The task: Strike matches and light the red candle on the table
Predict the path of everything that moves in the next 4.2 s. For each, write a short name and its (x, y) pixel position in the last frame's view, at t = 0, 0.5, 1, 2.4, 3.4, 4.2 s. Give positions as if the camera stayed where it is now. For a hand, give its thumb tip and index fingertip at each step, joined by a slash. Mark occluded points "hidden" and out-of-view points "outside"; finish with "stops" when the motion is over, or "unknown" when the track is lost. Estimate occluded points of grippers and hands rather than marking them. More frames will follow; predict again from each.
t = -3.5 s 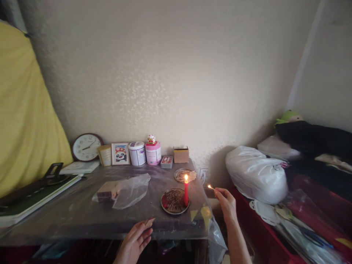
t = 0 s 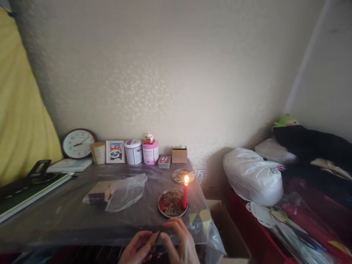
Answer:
small brown matchbox: (153, 240) (154, 245) stops

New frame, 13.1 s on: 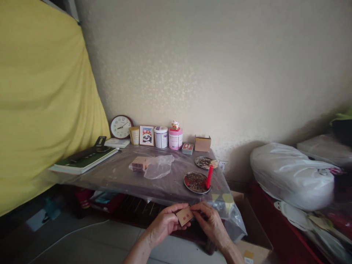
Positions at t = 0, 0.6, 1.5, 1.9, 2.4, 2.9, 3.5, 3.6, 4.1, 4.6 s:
wooden match: hidden hidden hidden hidden hidden hidden hidden hidden (197, 208) (207, 197)
left hand: (179, 222)/(187, 206) (179, 223)/(188, 208) (178, 223)/(187, 210) (177, 224)/(184, 211) (183, 225)/(188, 210) (185, 227)/(189, 210) (187, 232)/(190, 211) (187, 233)/(191, 212) (187, 233)/(190, 212) (185, 227)/(188, 209)
right hand: (194, 210)/(190, 213) (194, 213)/(191, 217) (194, 212)/(193, 217) (195, 210)/(194, 215) (195, 206)/(193, 209) (195, 205)/(194, 206) (196, 205)/(194, 208) (196, 205)/(194, 208) (199, 203)/(199, 205) (212, 197)/(211, 198)

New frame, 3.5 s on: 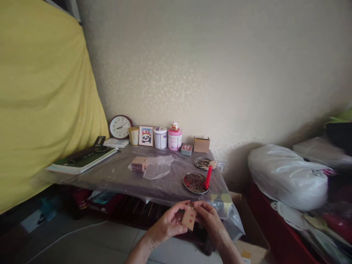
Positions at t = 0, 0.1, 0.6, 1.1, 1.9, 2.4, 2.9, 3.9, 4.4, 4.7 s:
small brown matchbox: (189, 218) (189, 218) (190, 218) (188, 216) (182, 204) (183, 204) (184, 207) (188, 211) (185, 207) (184, 207)
wooden match: hidden hidden (196, 207) (206, 197) hidden hidden hidden hidden (195, 202) (195, 205)
left hand: (187, 231)/(190, 210) (186, 232)/(190, 211) (186, 232)/(190, 211) (185, 226)/(188, 208) (181, 210)/(181, 199) (182, 210)/(181, 200) (182, 211)/(183, 203) (187, 216)/(188, 209) (181, 207)/(183, 206) (181, 208)/(184, 206)
right hand: (195, 204)/(193, 207) (195, 205)/(193, 208) (198, 203)/(198, 205) (211, 197)/(210, 198) (187, 214)/(187, 204) (186, 212)/(188, 203) (189, 213)/(188, 206) (193, 217)/(192, 210) (204, 208)/(201, 206) (203, 208)/(200, 207)

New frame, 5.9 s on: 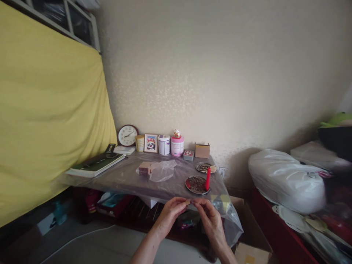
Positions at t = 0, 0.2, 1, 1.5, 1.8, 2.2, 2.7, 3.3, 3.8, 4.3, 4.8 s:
wooden match: (192, 202) (192, 203) (191, 202) (191, 201) (191, 202) (191, 201) (190, 202) (193, 193) (197, 196) (199, 196) (193, 199)
left hand: (186, 203)/(187, 201) (187, 204)/(188, 200) (186, 204)/(186, 201) (186, 202)/(187, 201) (186, 202)/(187, 201) (187, 199)/(186, 200) (184, 202)/(185, 201) (183, 197)/(185, 196) (185, 199)/(187, 198) (184, 200)/(187, 199) (188, 202)/(190, 200)
right hand: (197, 205)/(195, 203) (197, 206)/(195, 204) (197, 206)/(195, 203) (195, 206)/(195, 203) (195, 205)/(194, 203) (195, 204)/(194, 202) (194, 205)/(193, 202) (200, 198)/(198, 196) (203, 204)/(199, 199) (205, 200)/(203, 197) (199, 205)/(196, 204)

